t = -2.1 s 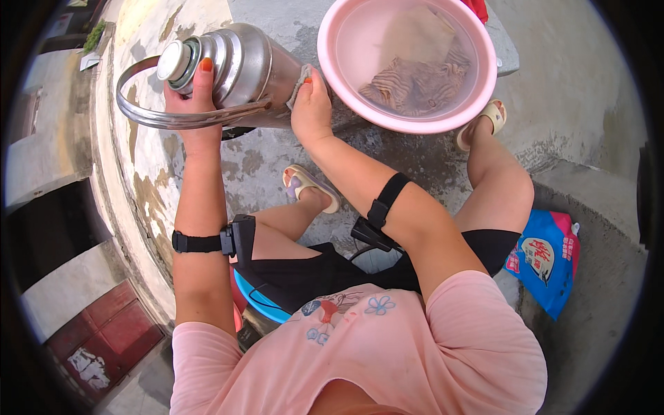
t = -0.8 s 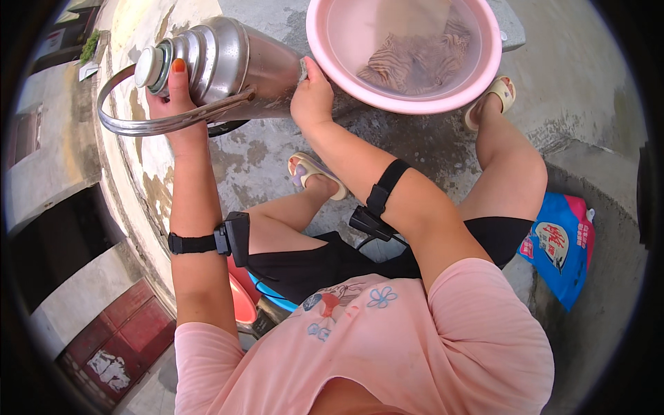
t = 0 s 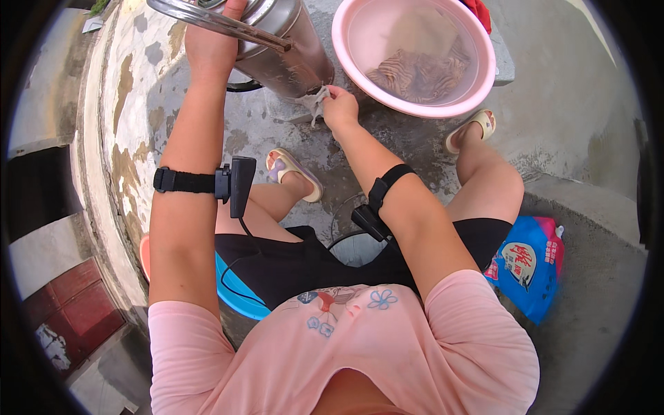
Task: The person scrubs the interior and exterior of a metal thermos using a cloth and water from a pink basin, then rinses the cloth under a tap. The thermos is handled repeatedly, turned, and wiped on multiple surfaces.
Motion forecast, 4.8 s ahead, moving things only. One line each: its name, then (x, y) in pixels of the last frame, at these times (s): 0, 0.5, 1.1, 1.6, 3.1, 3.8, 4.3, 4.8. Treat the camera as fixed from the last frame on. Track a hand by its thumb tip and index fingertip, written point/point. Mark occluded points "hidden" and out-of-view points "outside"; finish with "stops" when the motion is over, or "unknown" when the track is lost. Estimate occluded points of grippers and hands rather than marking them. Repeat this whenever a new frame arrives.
stainless steel thermos: (282, 46) (273, 38) (276, 35) (285, 32) (279, 41) (220, 36) outside (265, 30)
small grey scrubbing cloth: (315, 102) (298, 102) (258, 65) (303, 82) (350, 86) (358, 57) (398, 31) (371, 53)
left hand: outside (285, 92)/(285, 81) (274, 60)/(249, 61) (313, 80)/(293, 83) (237, 70)/(217, 71) (144, 54)/(150, 44) (214, 8)/(236, 1) (215, 54)/(226, 51)
right hand: (324, 96)/(323, 88) (312, 95)/(301, 79) outside outside (349, 63)/(342, 69) (352, 65)/(356, 49) (403, 31)/(395, 18) (385, 61)/(381, 56)

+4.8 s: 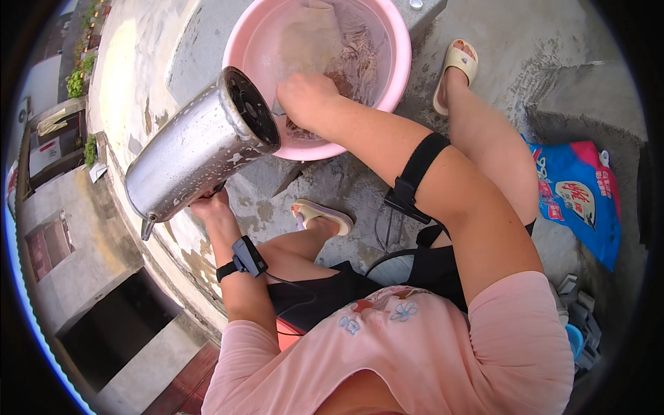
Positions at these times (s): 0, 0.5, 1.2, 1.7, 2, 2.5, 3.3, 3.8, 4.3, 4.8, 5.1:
stainless steel thermos: (199, 147) (201, 149) (203, 147) (201, 152) (201, 150) (202, 147) (212, 123) (184, 144) (191, 126) (181, 134) (182, 133)
small grey scrubbing cloth: (279, 105) (254, 93) (281, 92) (250, 80) (232, 73) (265, 92) hidden hidden (292, 54) (258, 70) (254, 41)
left hand: (185, 186)/(190, 181) (190, 180)/(196, 178) (188, 179)/(196, 164) (185, 181)/(192, 165) unknown
right hand: (295, 101)/(292, 96) (262, 100)/(256, 94) (277, 87)/(277, 83) (248, 83)/(247, 76) (241, 77)/(234, 71) (276, 87)/(268, 82) (248, 83)/(276, 78) (246, 81)/(267, 72) (299, 57)/(292, 50) (257, 80)/(274, 78) (251, 40)/(262, 50)

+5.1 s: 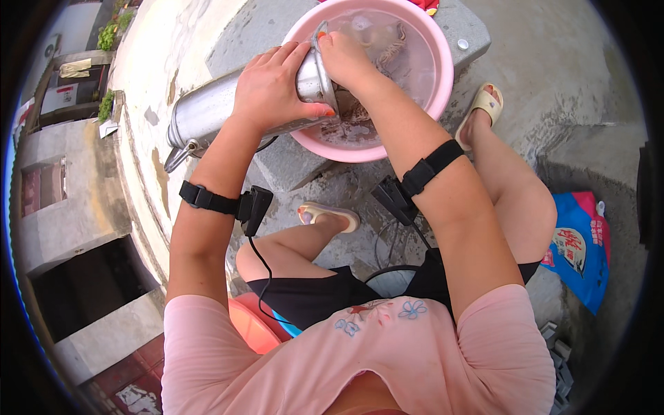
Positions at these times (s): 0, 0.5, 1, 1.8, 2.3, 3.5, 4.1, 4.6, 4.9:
stainless steel thermos: (228, 104) (222, 108) (224, 106) (262, 92) (269, 93) (270, 93) (278, 90) (278, 90) (273, 89)
small grey scrubbing cloth: (320, 39) (303, 42) (319, 53) (315, 72) (326, 68) (318, 82) (305, 65) (356, 69) (298, 53)
left hand: (321, 104)/(306, 41) (313, 101)/(291, 41) (309, 101)/(286, 38) (302, 109)/(275, 41) (298, 109)/(268, 42) (310, 120)/(294, 48) (307, 108)/(286, 37) (306, 103)/(281, 37) (304, 104)/(280, 39)
right hand: (319, 38)/(323, 50) (302, 49)/(314, 58) (322, 41)/(325, 45) (316, 81)/(311, 69) (333, 77)/(326, 70) (316, 91)/(310, 81) (306, 77)/(299, 69) (363, 75)/(359, 72) (298, 68)/(292, 61)

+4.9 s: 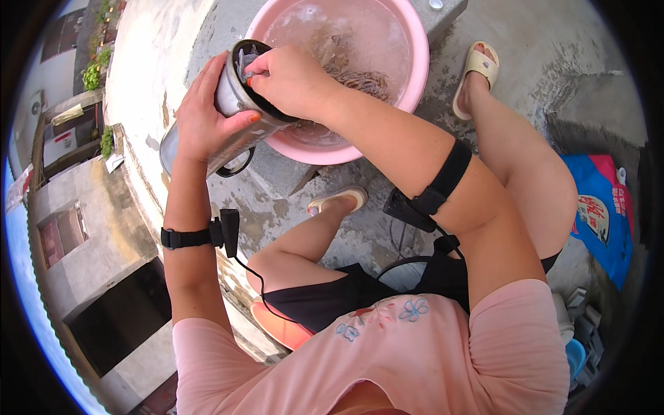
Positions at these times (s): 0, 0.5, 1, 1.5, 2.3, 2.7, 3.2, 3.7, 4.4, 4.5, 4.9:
small grey scrubbing cloth: (248, 63) (276, 62) (259, 74) (258, 78) (291, 82) (309, 76) (284, 87) (284, 88) (277, 80) (270, 79) (281, 84)
left hand: (265, 117)/(225, 55) (275, 99)/(245, 39) (257, 101)/(226, 46) (253, 99)/(221, 47) (244, 101)/(211, 51) (250, 108)/(217, 53) (245, 108)/(209, 56) unknown
right hand: (252, 80)/(246, 72) (279, 68)/(281, 57) (274, 88)/(264, 78) (278, 93)/(263, 87) (294, 90)/(288, 86) (318, 87)/(313, 85) (285, 98)/(283, 96) (283, 93)/(288, 95) (282, 82)/(278, 77) (284, 86)/(274, 82) (292, 92)/(276, 91)

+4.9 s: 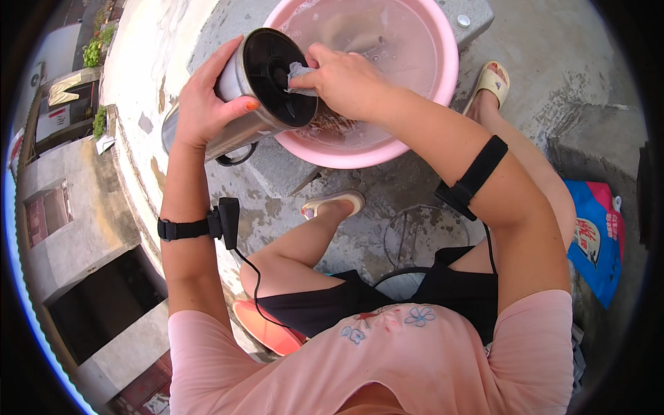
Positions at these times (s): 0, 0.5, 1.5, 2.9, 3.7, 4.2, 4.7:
small grey scrubbing cloth: (300, 78) (337, 54) (311, 81) (284, 42) (236, 48) (348, 46) (257, 48)
left hand: (262, 102)/(239, 39) (263, 109)/(235, 43) (274, 118)/(241, 49) (277, 115)/(244, 46) (266, 113)/(229, 48) (287, 113)/(253, 44) (275, 123)/(234, 51)
right hand: (311, 89)/(293, 85) (337, 47)/(333, 45) (320, 82)/(315, 77) (289, 42)/(287, 39) (250, 54)/(244, 53) (360, 49)/(357, 43) (266, 66)/(256, 57)

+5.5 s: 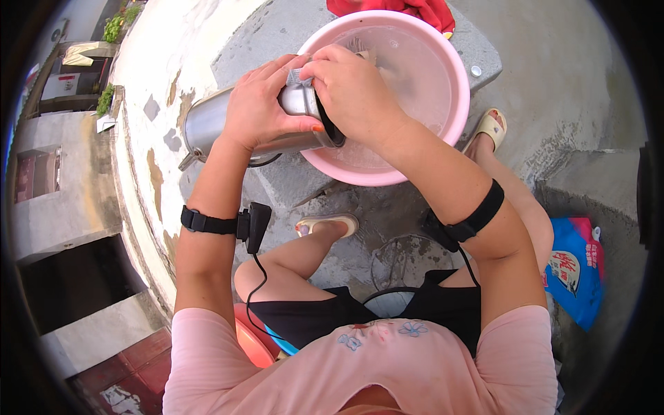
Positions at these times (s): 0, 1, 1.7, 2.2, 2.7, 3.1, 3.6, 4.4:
stainless steel thermos: (253, 114) (262, 123) (268, 118) (275, 119) (265, 115) (269, 115) (272, 114) (255, 118)
small grey scrubbing cloth: (298, 79) (309, 103) (311, 105) (309, 111) (308, 116) (309, 77) (329, 73) (320, 76)
left hand: (322, 130)/(303, 60) (302, 101)/(274, 50) (303, 113)/(283, 56) (294, 126)/(270, 64) (304, 122)/(280, 60) (308, 129)/(290, 62) (307, 126)/(282, 63) (339, 137)/(286, 38)
right hand: (316, 81)/(308, 73) (317, 110)/(315, 88) (317, 115)/(312, 104) (396, 114)/(395, 110) (325, 131)/(312, 118) (320, 77)/(310, 69) (335, 74)/(330, 57) (335, 90)/(324, 71)

